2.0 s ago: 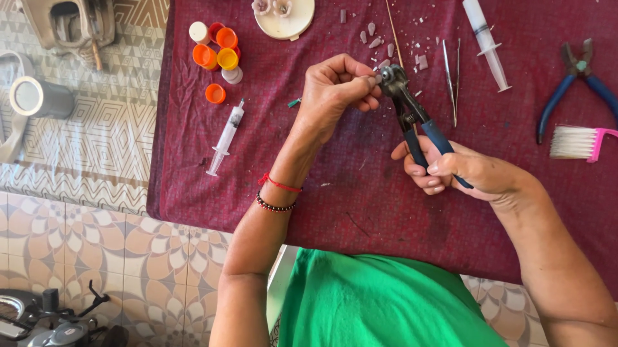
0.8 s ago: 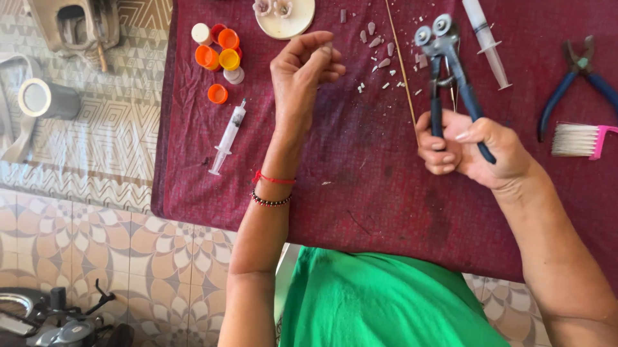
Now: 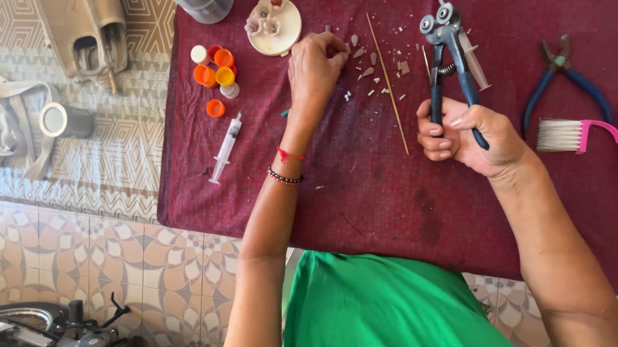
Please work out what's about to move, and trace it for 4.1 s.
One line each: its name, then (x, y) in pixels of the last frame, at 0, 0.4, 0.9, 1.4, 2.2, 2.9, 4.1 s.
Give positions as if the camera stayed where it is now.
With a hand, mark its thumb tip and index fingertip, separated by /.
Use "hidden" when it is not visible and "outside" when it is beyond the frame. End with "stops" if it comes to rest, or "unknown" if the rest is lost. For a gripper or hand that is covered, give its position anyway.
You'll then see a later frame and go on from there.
blue-handled wheeled glass nippers: (448, 55) (450, 51) (451, 51) (422, 74) (396, 97) (392, 103) (390, 106)
small mauve glass piece: (404, 67) (393, 66) (378, 64) (362, 61) (368, 71) stops
left hand: (343, 57)/(346, 51) (408, 83)/(403, 68) (400, 56)/(402, 63) (367, 65)/(373, 55) (366, 77)/(368, 66) (365, 78)/(365, 70) (364, 79)/(363, 74)
right hand: (456, 125)/(423, 116) (457, 125)/(423, 113) (460, 126)/(425, 116) (442, 138)/(412, 128) (416, 160)/(388, 152) (407, 165)/(387, 157) (405, 166)/(381, 160)

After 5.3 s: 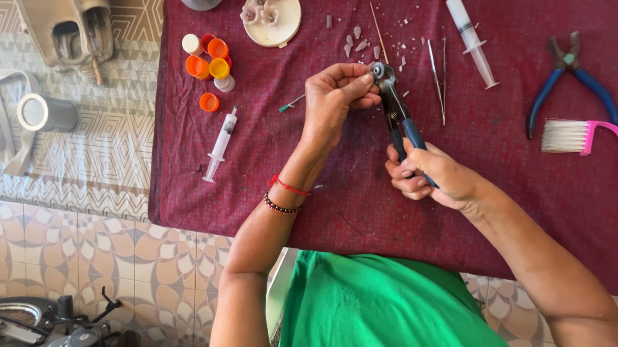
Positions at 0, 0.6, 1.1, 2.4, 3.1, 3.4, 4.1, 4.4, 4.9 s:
small mauve glass piece: (371, 71) (373, 70) (373, 72) (363, 88) (359, 93) (358, 93) (364, 83) stops
left hand: (371, 78)/(370, 72) (369, 75)/(373, 65) (369, 77)/(373, 68) (353, 91)/(358, 80) (350, 96)/(367, 75) (351, 95)/(368, 69) (359, 86)/(372, 69) (359, 80)/(369, 67) (359, 82)/(370, 73)
right hand: (401, 165)/(400, 161) (417, 168)/(381, 158) (420, 171)/(390, 162) (423, 179)/(388, 171) (422, 174)/(401, 171) (419, 173)/(404, 169) (417, 173)/(390, 164) (418, 176)/(380, 163) (419, 174)/(386, 164)

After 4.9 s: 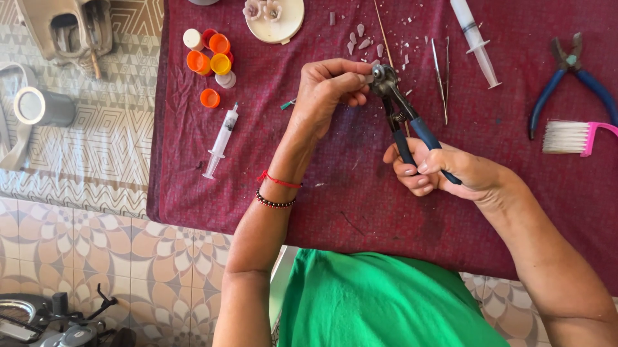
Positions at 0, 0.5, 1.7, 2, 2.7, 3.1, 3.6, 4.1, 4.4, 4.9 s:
blue-handled wheeled glass nippers: (397, 104) (397, 106) (397, 104) (396, 103) (412, 92) (403, 101) stops
left hand: (362, 80)/(373, 70) (361, 80)/(372, 71) (365, 75)/(358, 74) (366, 76)/(359, 75) (372, 70)/(365, 58) (368, 75)/(364, 71) (367, 77)/(364, 75) (365, 74)/(361, 74) (370, 71)/(365, 72) (372, 71)/(369, 73)
right hand: (421, 172)/(388, 162) (416, 168)/(404, 162) (419, 174)/(383, 161) (418, 174)/(386, 163) (429, 159)/(402, 150) (423, 172)/(391, 159) (422, 176)/(390, 163) (421, 173)/(388, 162) (420, 173)/(379, 156) (414, 173)/(382, 159)

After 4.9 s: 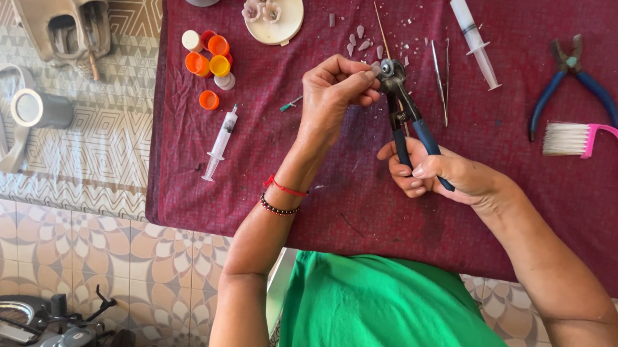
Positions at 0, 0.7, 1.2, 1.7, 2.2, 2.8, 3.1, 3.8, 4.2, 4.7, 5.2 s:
blue-handled wheeled glass nippers: (403, 103) (402, 106) (402, 105) (401, 106) (404, 105) (401, 106) (403, 105) (420, 87) (415, 90) (446, 71) (429, 81)
small mauve glass piece: (376, 71) (374, 76) (373, 78) (372, 78) (374, 76) (373, 75) (371, 74) (371, 59) (367, 58) (352, 47) (359, 52)
left hand: (373, 72)/(369, 74) (368, 79)/(364, 78) (368, 81)/(363, 79) (367, 81)/(362, 80) (371, 78)/(363, 78) (368, 77)/(364, 78) (366, 77)/(360, 77) (372, 67)/(375, 48) (366, 64)/(364, 64) (346, 50)/(353, 39) (370, 51)/(370, 46)
right hand: (415, 175)/(383, 161) (421, 178)/(380, 163) (424, 178)/(381, 163) (421, 179)/(381, 164) (425, 179)/(379, 161) (418, 179)/(378, 161) (413, 170)/(384, 161) (440, 156)/(398, 143) (433, 159)/(396, 147) (451, 146)/(413, 130) (439, 152)/(405, 137)

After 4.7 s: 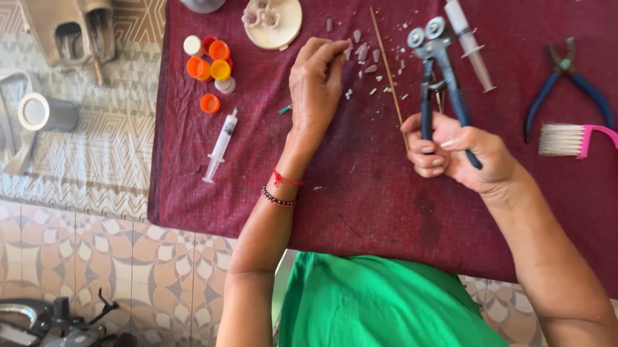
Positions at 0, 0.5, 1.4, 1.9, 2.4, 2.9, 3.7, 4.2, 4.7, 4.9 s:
blue-handled wheeled glass nippers: (438, 73) (423, 83) (420, 83) (404, 100) (399, 109) stops
small mauve glass piece: (348, 51) (355, 55) (369, 64) (370, 73) (367, 78) (366, 80) (369, 83) stops
left hand: (342, 54)/(349, 43) (366, 55)/(366, 50) (372, 70)/(370, 59) (370, 77)/(371, 66) (371, 82)/(364, 76) (367, 83)/(363, 77) (372, 87)/(364, 80) (372, 86)/(364, 80) (370, 88)/(364, 81) (369, 90)/(363, 81)
right hand: (445, 146)/(408, 131) (434, 153)/(400, 138) (430, 152)/(398, 139) (418, 164)/(386, 153) (419, 172)/(386, 152) (416, 167)/(401, 160) (413, 175)/(387, 162) (410, 171)/(401, 167) stops

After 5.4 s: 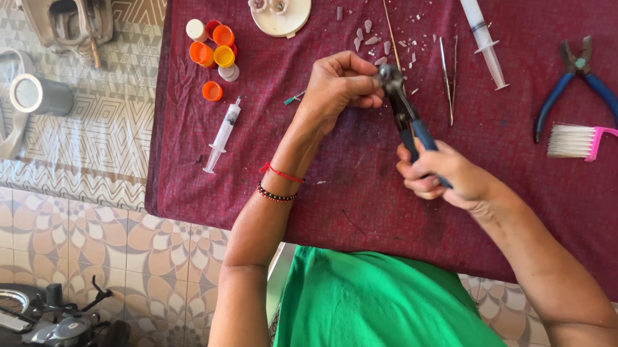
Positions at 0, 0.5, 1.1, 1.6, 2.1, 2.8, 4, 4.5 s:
blue-handled wheeled glass nippers: (403, 107) (417, 94) (417, 93) (407, 101) (405, 107) stops
small mauve glass piece: (378, 77) (376, 70) (371, 59) (378, 70) (378, 77) stops
left hand: (381, 83)/(372, 74) (375, 73)/(378, 65) (371, 62)/(368, 63) (376, 70)/(377, 57) (375, 78)/(377, 74) stops
right hand: (411, 173)/(410, 160) (433, 161)/(414, 150) (432, 160)/(414, 149) (427, 171)/(398, 157) (418, 171)/(394, 162) (413, 170)/(410, 163) (413, 170)/(411, 162) (425, 173)/(390, 163)

